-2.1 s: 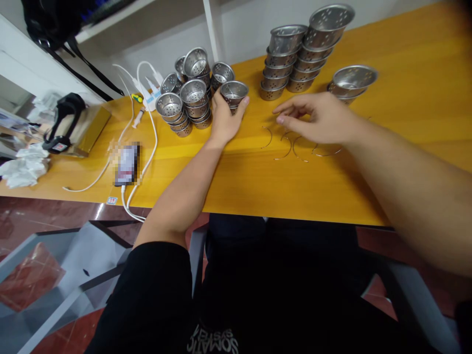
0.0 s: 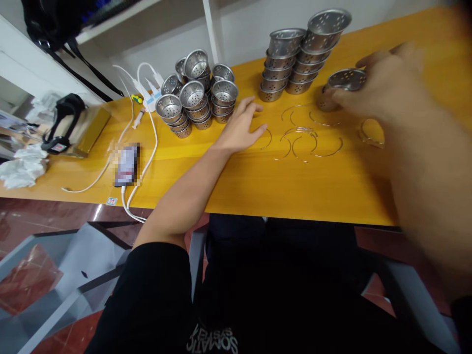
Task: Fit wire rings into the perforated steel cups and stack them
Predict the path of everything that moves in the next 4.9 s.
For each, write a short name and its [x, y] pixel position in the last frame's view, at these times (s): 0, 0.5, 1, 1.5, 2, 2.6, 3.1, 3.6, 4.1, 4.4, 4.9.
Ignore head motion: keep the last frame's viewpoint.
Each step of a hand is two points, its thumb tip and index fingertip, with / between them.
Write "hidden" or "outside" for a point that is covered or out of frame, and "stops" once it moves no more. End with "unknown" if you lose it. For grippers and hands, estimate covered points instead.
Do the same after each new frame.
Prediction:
perforated steel cup: [345, 82] [338, 81] [330, 81] [320, 80] [274, 112] [269, 111] [268, 110] [267, 108] stops
thin wire ring: hidden hidden hidden hidden hidden [299, 127] [293, 119] stops
left hand: [262, 127]/[262, 110] [260, 127]/[260, 112] [259, 128]/[260, 112] [273, 128]/[272, 92] [279, 129]/[274, 96] [272, 127]/[269, 97] [269, 126]/[267, 96] [268, 124]/[265, 91] [265, 120]/[264, 88] [267, 119]/[263, 92] [271, 128]/[262, 87]

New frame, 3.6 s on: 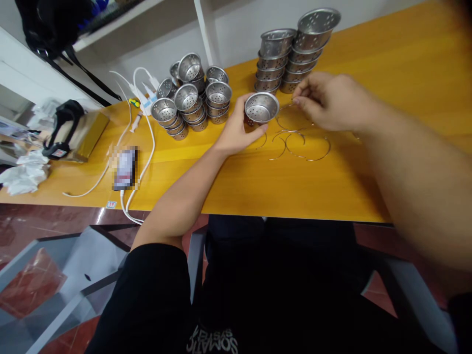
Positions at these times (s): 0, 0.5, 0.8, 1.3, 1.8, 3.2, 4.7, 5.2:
perforated steel cup: [260, 109] [256, 110] [256, 111] [257, 111] [255, 109] [261, 112] [266, 118] [265, 118]
left hand: [262, 125]/[257, 93] [259, 120]/[256, 90] [261, 120]/[256, 93] [264, 129]/[254, 88] [263, 126]/[253, 87] [268, 128]/[258, 89] [276, 137]/[268, 98] [279, 135]/[268, 103]
right hand: [295, 102]/[291, 100] [285, 101]/[282, 101] [288, 105]/[278, 100] [276, 108]/[283, 108] [283, 111]/[282, 110] [272, 103]/[273, 96] [271, 108]/[274, 109] [271, 108]/[274, 109]

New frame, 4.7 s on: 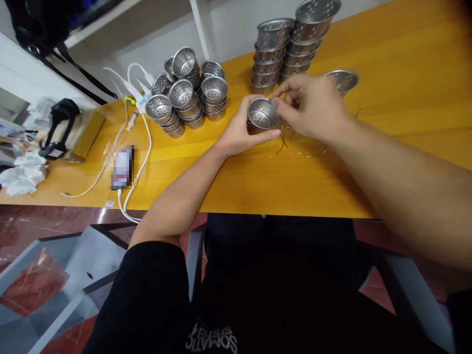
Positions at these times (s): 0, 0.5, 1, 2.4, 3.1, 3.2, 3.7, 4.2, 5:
thin wire ring: [279, 112] [278, 112] [278, 114] [274, 111] [265, 113] [265, 113] [263, 112] [261, 112] [259, 112]
left hand: [273, 133]/[265, 93] [276, 131]/[265, 99] [276, 134]/[266, 102] [281, 133]/[266, 99] [269, 123]/[264, 108] [268, 122]/[264, 108] [272, 130]/[263, 104] stops
right hand: [268, 103]/[270, 104] [268, 103]/[271, 104] [270, 104]/[270, 105] [266, 107]/[267, 103] [272, 117]/[268, 113] [273, 120]/[269, 111] [264, 124]/[271, 116] [256, 127]/[267, 119] [255, 125]/[267, 119]

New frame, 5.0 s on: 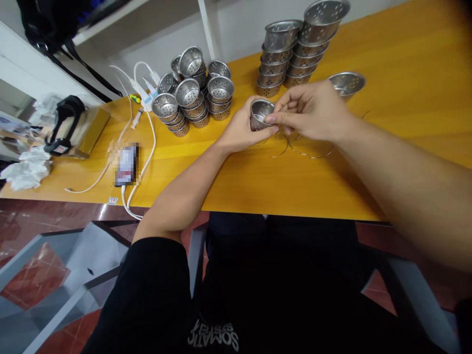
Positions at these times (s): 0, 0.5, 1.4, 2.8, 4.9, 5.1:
perforated steel cup: [262, 113] [262, 113] [262, 115] [261, 114] [238, 102] [238, 102]
perforated steel cup: [347, 85] [347, 85] [347, 85] [347, 85] [336, 85] [339, 76]
left hand: [277, 130]/[268, 105] [275, 130]/[270, 102] [277, 130]/[269, 101] [274, 130]/[268, 94] [271, 133]/[271, 120] [271, 131]/[272, 117]
right hand: [262, 124]/[273, 119] [263, 127]/[273, 118] [265, 127]/[273, 118] [272, 132]/[261, 123] [299, 96]/[347, 58] [308, 86]/[334, 69]

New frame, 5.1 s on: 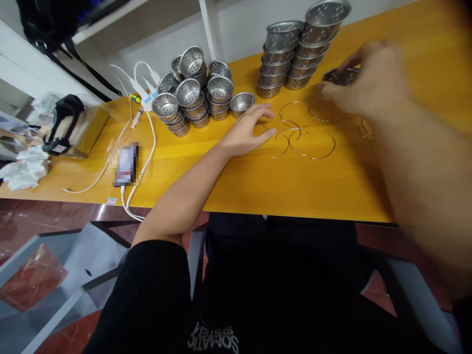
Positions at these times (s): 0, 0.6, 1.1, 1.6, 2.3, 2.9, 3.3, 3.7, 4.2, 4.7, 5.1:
perforated steel cup: [341, 78] [269, 110] [262, 107] [266, 111] [267, 113] stops
thin wire ring: hidden hidden hidden hidden hidden hidden [301, 128] [303, 130] [303, 134] [299, 113] [295, 105]
left hand: [272, 132]/[273, 117] [273, 124]/[269, 90] [273, 120]/[260, 90] [275, 124]/[266, 93] [274, 128]/[266, 97] [274, 128]/[267, 99] stops
right hand: [309, 87]/[335, 70] [285, 96]/[275, 103] [290, 127]/[293, 123] [293, 128]/[298, 127] [307, 130]/[309, 131] [299, 135]/[309, 128] [298, 130]/[305, 128] [312, 134]/[318, 135] [301, 139]/[313, 134] [303, 123]/[308, 118] [306, 109]/[300, 105]

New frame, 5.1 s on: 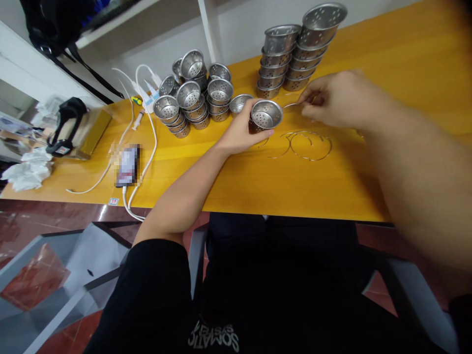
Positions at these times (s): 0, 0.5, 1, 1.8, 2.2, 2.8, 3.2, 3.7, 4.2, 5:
perforated steel cup: [265, 116] [277, 127] [278, 123] [277, 123] [277, 122] [276, 122] [275, 120] [270, 115] [265, 115] [261, 114]
thin wire ring: [294, 106] [291, 108] [308, 99] [295, 103] [295, 103] [294, 103] [295, 97] [294, 92] stops
left hand: [273, 131]/[266, 103] [279, 147]/[280, 111] [278, 144]/[283, 106] [278, 143]/[280, 105] [277, 144]/[280, 106] [278, 143]/[278, 106] [278, 141]/[276, 104] [274, 133]/[269, 100] [273, 131]/[268, 96] [274, 132]/[265, 94]
right hand: [305, 110]/[299, 106] [301, 109]/[296, 107] [306, 102]/[302, 100] [278, 110]/[280, 110] unknown

